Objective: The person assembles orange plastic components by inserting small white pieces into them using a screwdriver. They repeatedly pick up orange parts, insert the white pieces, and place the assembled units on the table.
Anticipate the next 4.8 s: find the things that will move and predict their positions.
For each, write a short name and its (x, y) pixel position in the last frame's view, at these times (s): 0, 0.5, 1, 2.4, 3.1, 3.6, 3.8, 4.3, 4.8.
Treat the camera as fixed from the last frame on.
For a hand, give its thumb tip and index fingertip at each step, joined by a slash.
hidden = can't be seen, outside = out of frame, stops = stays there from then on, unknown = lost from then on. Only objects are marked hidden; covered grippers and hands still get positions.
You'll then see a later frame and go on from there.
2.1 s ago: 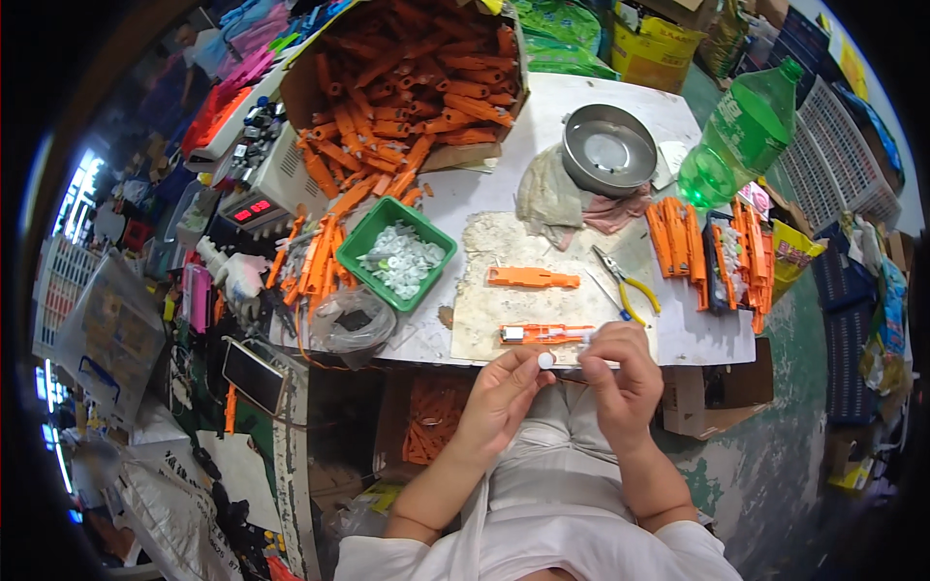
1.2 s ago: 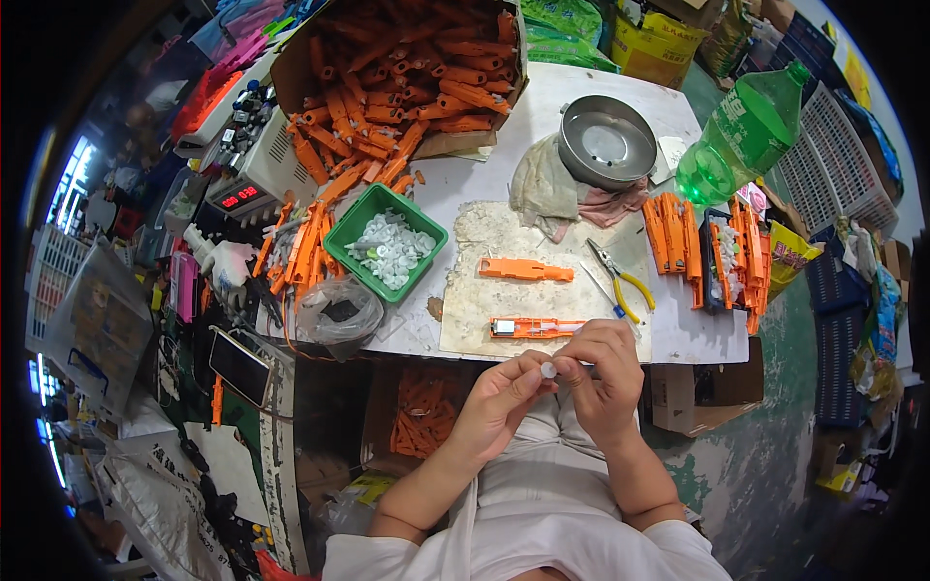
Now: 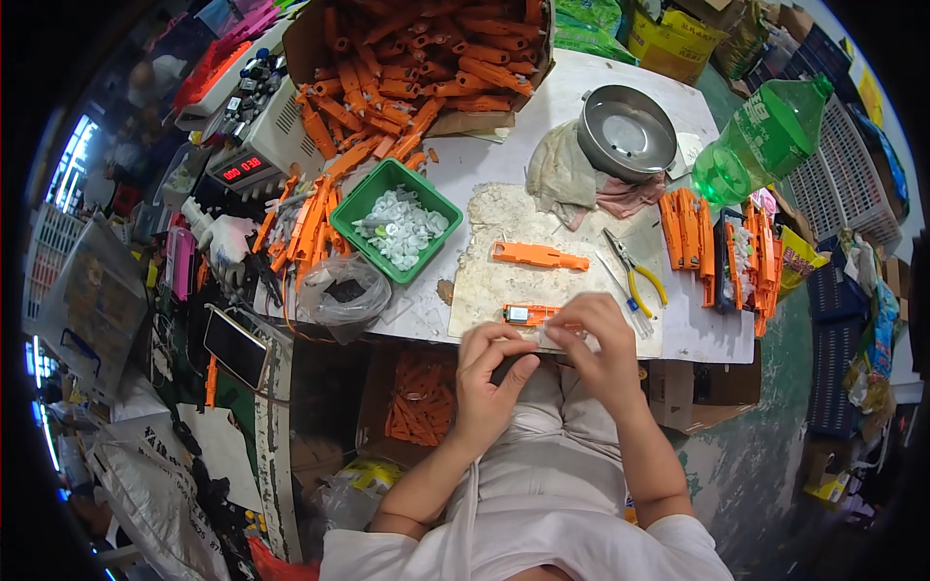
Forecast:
orange housing with electronics: (538, 314) (531, 315) (550, 316) (551, 327) (541, 325) (554, 328) (576, 342) (596, 399) (583, 405)
orange housing cover half: (539, 256) (539, 256) (536, 253) (552, 316) (536, 315) (557, 321) (578, 339) hidden hidden
left hand: (535, 360)/(530, 348) (543, 364)/(535, 326) (539, 362)/(530, 323) (518, 328)/(519, 307) (517, 327)/(521, 306) (517, 330)/(519, 309) (535, 364)/(534, 341) (587, 421)/(590, 395) (588, 422)/(584, 390)
right hand: (550, 337)/(555, 327) (546, 313)/(549, 305) (552, 273)/(552, 250) (591, 329)/(599, 312) (541, 335)/(563, 309) (589, 339)/(599, 316) (620, 335)/(603, 320) (640, 377)/(608, 365) (665, 367)/(657, 366)

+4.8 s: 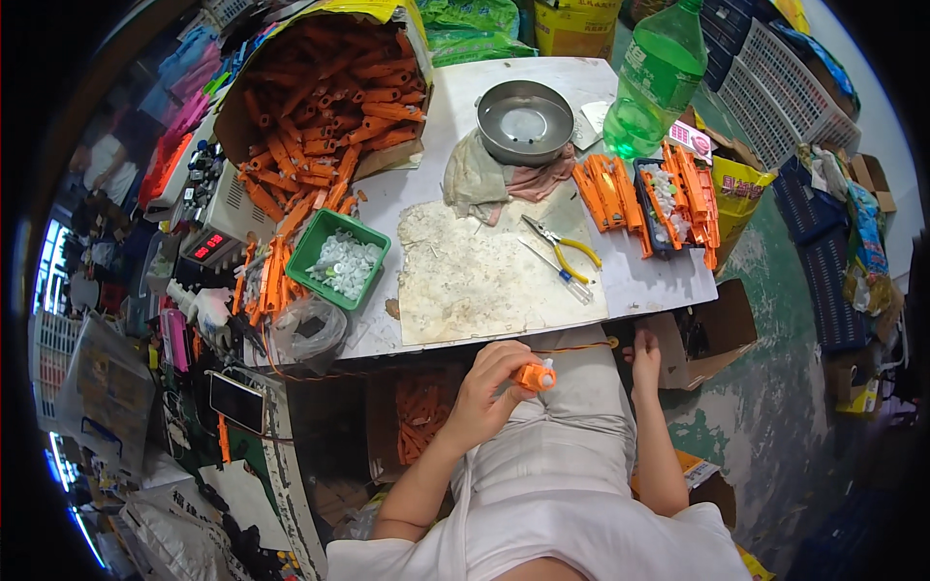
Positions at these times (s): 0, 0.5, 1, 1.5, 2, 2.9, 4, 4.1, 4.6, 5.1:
orange housing with electronics: (533, 378) (531, 399) (533, 394) (540, 381) (564, 374) (551, 420) (543, 390) (544, 392) (532, 390) (533, 387)
power cable with yellow plug: (612, 343) (616, 339) (631, 382) (599, 388) (607, 371) (595, 370) (591, 386) (594, 392) (610, 362) (608, 366)
left hand: (540, 392)/(534, 365) (531, 396)/(530, 373) (521, 385)/(527, 369) (538, 398)/(529, 366) (553, 386)/(552, 359) (546, 398)/(570, 416) (552, 407)/(549, 381) (554, 407)/(550, 379) (529, 393)/(547, 384) (518, 380)/(542, 381)
right hand: (638, 329)/(631, 330) (621, 316)/(616, 313) (612, 391)/(606, 374) (556, 397)/(563, 368) (582, 370)/(572, 357) (586, 385)/(560, 379) (553, 389)/(549, 371) (555, 390)/(551, 373) (589, 345)/(565, 342) (597, 313)/(608, 295)

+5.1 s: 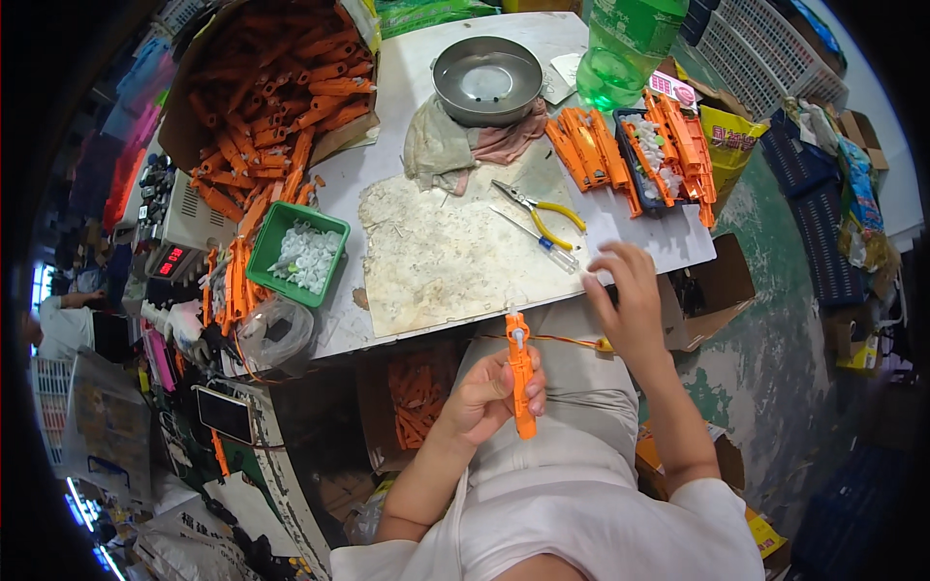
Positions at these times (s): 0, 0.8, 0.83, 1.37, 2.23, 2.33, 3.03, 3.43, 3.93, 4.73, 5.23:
orange housing with electronics: (520, 373) (497, 369) (496, 368) (469, 348) (465, 345) (464, 348) (460, 357) (477, 333) (474, 304) (528, 140) (518, 137)
yellow-handled pliers: (538, 211) (547, 187) (554, 183) (544, 356) (529, 353) (531, 345) (558, 198) stops
power cable with yellow plug: (603, 346) (603, 346) (603, 346) (603, 346) (603, 346) (603, 346) (603, 346) (603, 330) (535, 350) (560, 195) (546, 188)
left hand: (502, 368)/(531, 364) (485, 370)/(515, 358) (485, 371)/(513, 357) (484, 362)/(484, 337) (480, 359)/(476, 340) (467, 352)/(476, 333) (455, 365)/(459, 325) (490, 349)/(486, 310) (501, 314)/(475, 283) (469, 238)/(439, 210) (472, 246)/(466, 229)
right hand: (587, 282)/(598, 262) (551, 206)/(553, 199) (555, 205)/(557, 200) (560, 379)/(573, 366) (544, 375)/(560, 363) (547, 366)/(562, 354) (636, 286)/(637, 280) (614, 318)/(623, 307) (504, 361)/(528, 335) (523, 195)/(547, 202) (518, 185)/(545, 196)

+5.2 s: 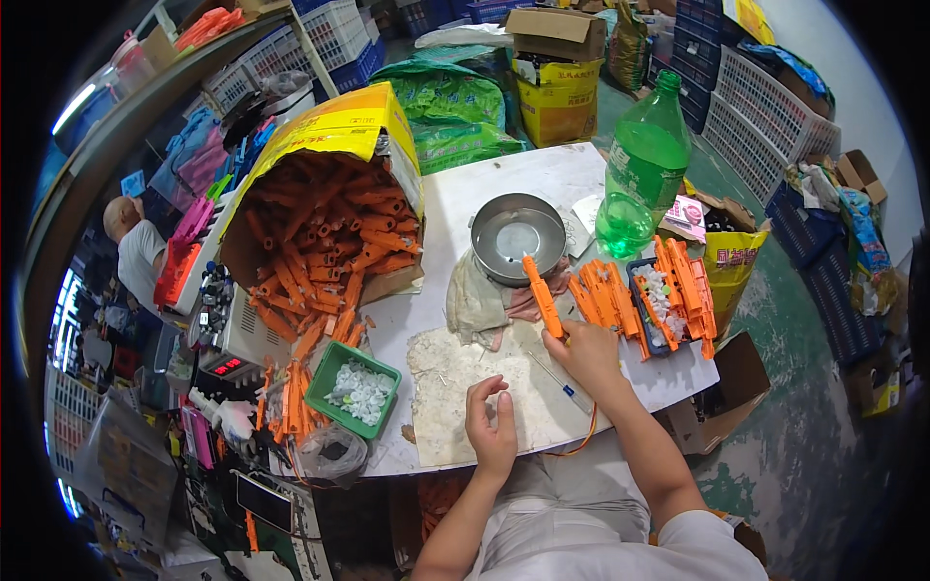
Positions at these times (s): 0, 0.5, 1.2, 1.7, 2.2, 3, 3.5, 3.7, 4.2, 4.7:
orange housing with electronics: (543, 298) (542, 296) (537, 289) (404, 539) hidden hidden hidden hidden hidden hidden
clear-handled screwdriver: (565, 388) (565, 388) (565, 388) (565, 388) (565, 388) (565, 388) (563, 383) (565, 411) (561, 443) (570, 462)
power cable with yellow plug: (567, 346) (565, 343) (566, 331) (485, 485) (531, 432) (587, 464) hidden hidden hidden hidden
assembled orange plastic unit: hidden hidden hidden (388, 363) (475, 385) (472, 410) (519, 446) (508, 454) (515, 475) (515, 463)
left hand: (505, 395)/(500, 380) (508, 393)/(510, 381) (390, 238)/(391, 219) (348, 351)/(372, 324) (453, 376)/(463, 347) (492, 424)/(481, 393) (530, 463)/(528, 430) (518, 468)/(517, 434) (520, 496)/(529, 455) (524, 482)/(525, 441)
right hand: (544, 337)/(567, 344) (544, 334)/(565, 340) (546, 322)/(559, 321) (457, 506)/(472, 476) (493, 430)/(518, 415) (570, 471)/(572, 453) (563, 387)/(574, 376) (562, 412)/(563, 407) (576, 438)/(565, 440) (583, 464)/(571, 455)

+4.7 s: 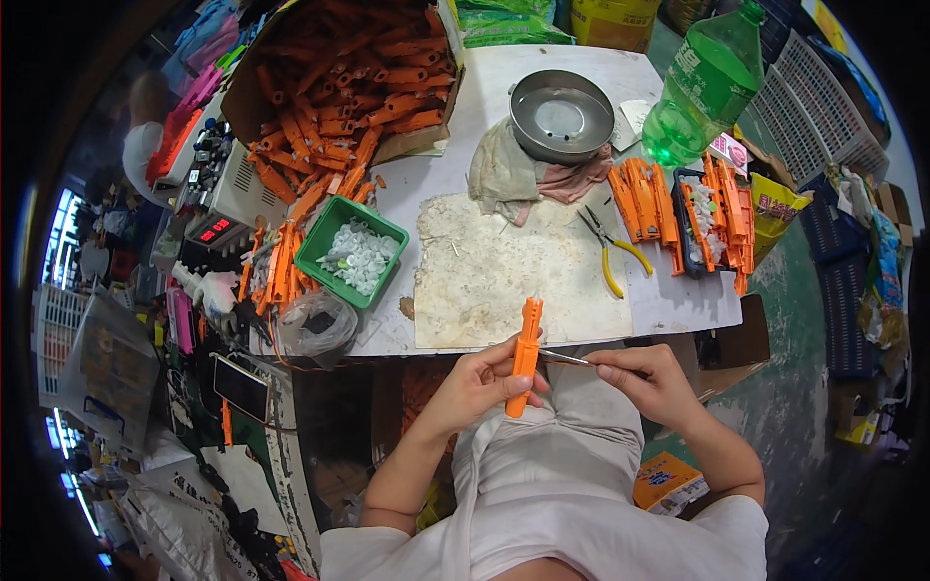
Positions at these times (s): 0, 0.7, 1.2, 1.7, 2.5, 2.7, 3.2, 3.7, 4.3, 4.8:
clear-handled screwdriver: (591, 365) (586, 361) (587, 372) (580, 370) (581, 311) (581, 314) (569, 338) (573, 335) (577, 344) (574, 347)
assembled orange plastic unit: (525, 357) (533, 350) (529, 330) (536, 331) (520, 338) (486, 309) (500, 322) (503, 321) stops
left hand: (533, 380)/(538, 334) (540, 374)/(547, 333) (532, 347)/(536, 304) (538, 350)/(545, 311) (518, 352)/(504, 303) (496, 332)/(489, 288) (496, 337)/(501, 300) (498, 335)/(506, 301) stops
right hand: (601, 371)/(589, 358) (603, 372)/(594, 357) (594, 378)/(584, 365) (598, 375)/(586, 364) (559, 303)/(553, 302) (564, 326)/(570, 303) (588, 357)/(578, 330) (591, 354)/(580, 330) (589, 360)/(583, 337) (587, 364)/(580, 340)

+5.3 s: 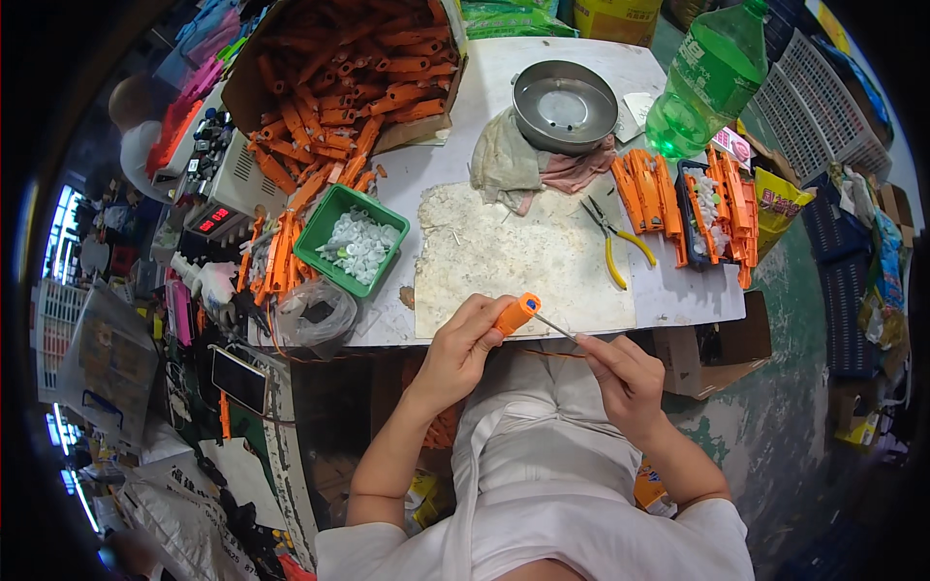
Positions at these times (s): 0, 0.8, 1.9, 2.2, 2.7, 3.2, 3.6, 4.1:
clear-handled screwdriver: (574, 338) (567, 350) (570, 365) (573, 365) (575, 366) (574, 374) (576, 377) (567, 269)
assembled orange plastic unit: (514, 315) (507, 328) (506, 324) (510, 324) (516, 326) (515, 327) (518, 329) (480, 286)
left hand: (503, 330)/(512, 297) (515, 336)/(514, 296) (517, 328)/(516, 300) (521, 330)/(520, 301) (526, 334)/(526, 303) (525, 335)/(523, 303) (527, 340)/(529, 309) (480, 289)/(483, 263)
right hand: (588, 358)/(581, 335) (575, 362)/(567, 339) (582, 378)/(572, 360) (583, 377)/(573, 361) (585, 377)/(573, 363) (593, 393)/(577, 368) (583, 385)/(572, 377) (576, 290)/(570, 265)

